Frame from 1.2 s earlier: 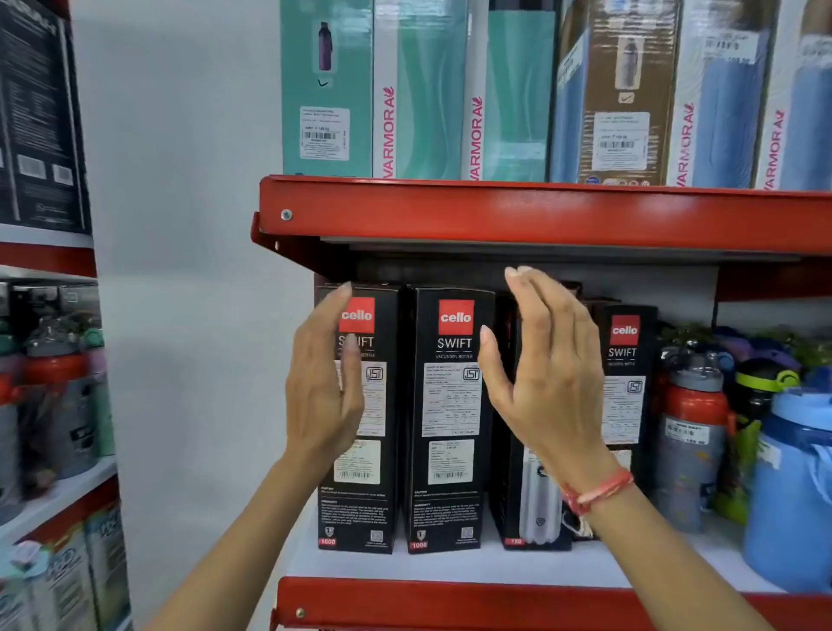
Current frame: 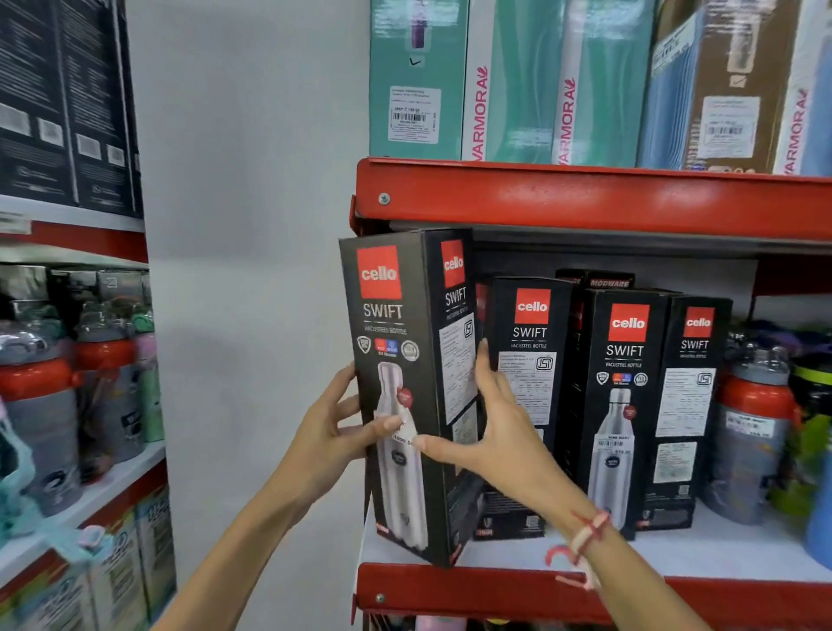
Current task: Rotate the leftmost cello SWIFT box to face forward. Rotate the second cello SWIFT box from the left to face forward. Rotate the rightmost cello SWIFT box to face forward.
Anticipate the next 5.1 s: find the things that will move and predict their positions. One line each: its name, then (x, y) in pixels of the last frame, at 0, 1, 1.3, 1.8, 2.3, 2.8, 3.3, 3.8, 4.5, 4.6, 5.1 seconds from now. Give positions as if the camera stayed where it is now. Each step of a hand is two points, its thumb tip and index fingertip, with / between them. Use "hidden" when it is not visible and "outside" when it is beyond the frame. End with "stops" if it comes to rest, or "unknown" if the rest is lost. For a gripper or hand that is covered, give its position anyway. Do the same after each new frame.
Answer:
black cello SWIFT bottle box: (413, 397) (421, 411) stops
black cello SWIFT bottle box: (523, 406) (523, 406) (526, 405) (551, 408) (523, 411) (529, 409) (517, 407) stops
black cello SWIFT bottle box: (682, 412) (682, 412) (682, 412) (682, 412) (682, 412) (700, 412) (703, 415) (722, 414) (692, 419) (699, 418) (704, 418)
left hand: (398, 421)/(379, 360) (412, 428)/(378, 380) (464, 418)/(460, 384) (574, 452)/(484, 359) (532, 437)/(471, 361) (524, 440)/(498, 376) (709, 410)/(673, 359) (783, 444)/(709, 344) (691, 428)/(656, 360) (705, 414)/(674, 364) (424, 460)/(389, 414)
right hand: (413, 440)/(485, 331) (466, 397)/(540, 356) (477, 401)/(573, 346) (562, 427)/(607, 321) (540, 411)/(564, 322) (708, 352)/(732, 333) (722, 392)/(763, 343) (788, 396)/(759, 342) (737, 357)/(723, 341) (748, 355)/(752, 325) (477, 482)/(477, 439)

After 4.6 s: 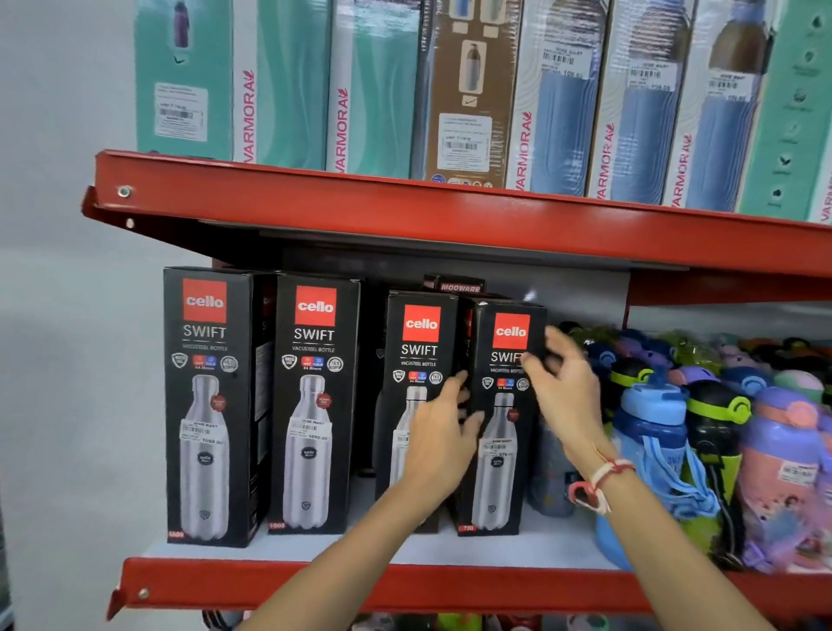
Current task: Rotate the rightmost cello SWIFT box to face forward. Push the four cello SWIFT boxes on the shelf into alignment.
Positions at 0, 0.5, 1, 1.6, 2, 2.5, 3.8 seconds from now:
black cello SWIFT bottle box: (212, 406) (212, 406) (196, 413) (189, 413) stops
left hand: (476, 411)/(462, 364) (158, 452)/(157, 408) (101, 489)/(120, 436) (282, 477)/(256, 443) (231, 503)/(256, 460) (276, 509)/(299, 462) (489, 498)/(473, 457)
right hand: (523, 356)/(536, 329) (228, 474)/(260, 434) (176, 499)/(235, 440) (329, 457)/(362, 425) (324, 486)/(347, 443) (402, 477)/(402, 449) (520, 460)/(534, 429)

